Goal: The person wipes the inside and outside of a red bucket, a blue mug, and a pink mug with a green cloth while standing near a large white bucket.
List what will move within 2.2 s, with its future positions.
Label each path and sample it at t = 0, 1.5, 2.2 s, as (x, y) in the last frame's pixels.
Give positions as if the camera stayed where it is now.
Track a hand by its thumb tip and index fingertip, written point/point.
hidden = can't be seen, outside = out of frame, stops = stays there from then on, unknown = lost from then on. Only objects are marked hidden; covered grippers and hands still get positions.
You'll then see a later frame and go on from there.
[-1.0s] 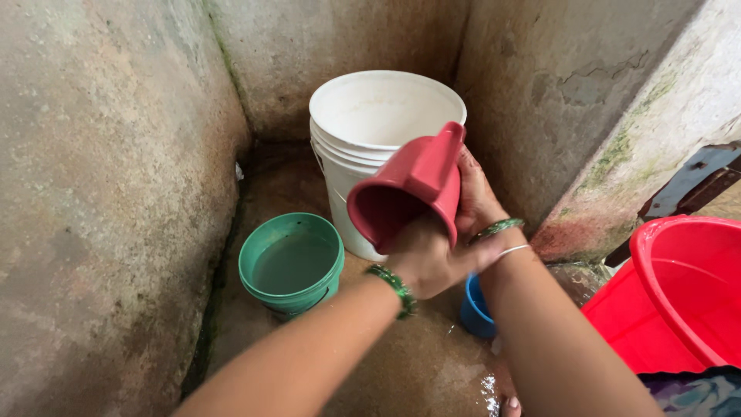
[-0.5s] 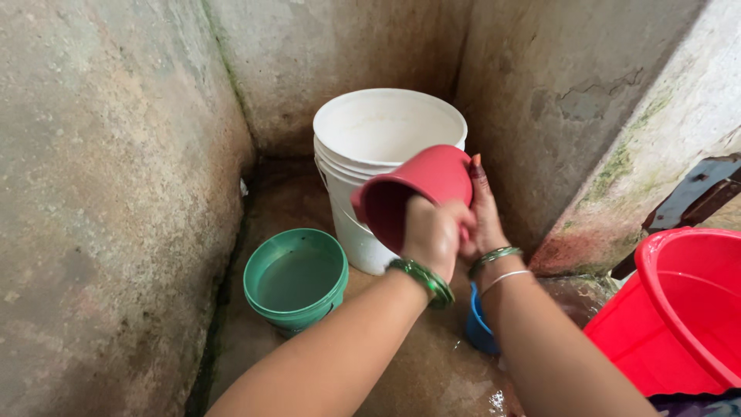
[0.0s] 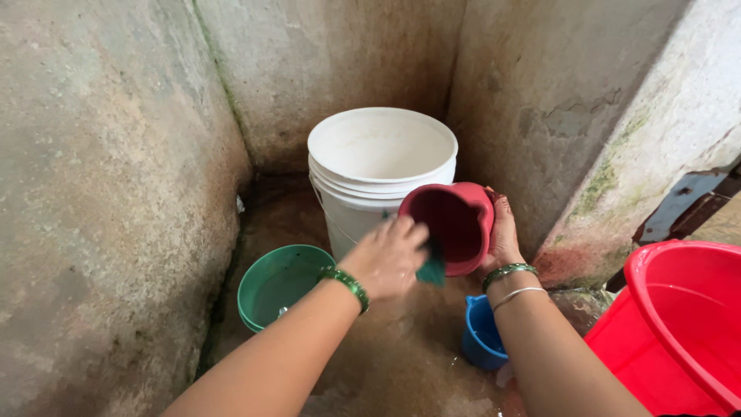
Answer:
pink plastic mug: (449, 226) (439, 222) (488, 266)
green cloth: (430, 265) hidden (498, 293)
left hand: (422, 265)/(431, 244) (481, 224)/(483, 210) (488, 315)/(494, 309)
right hand: (501, 191)/(482, 184) (493, 194)/(469, 191) (515, 248)/(495, 255)

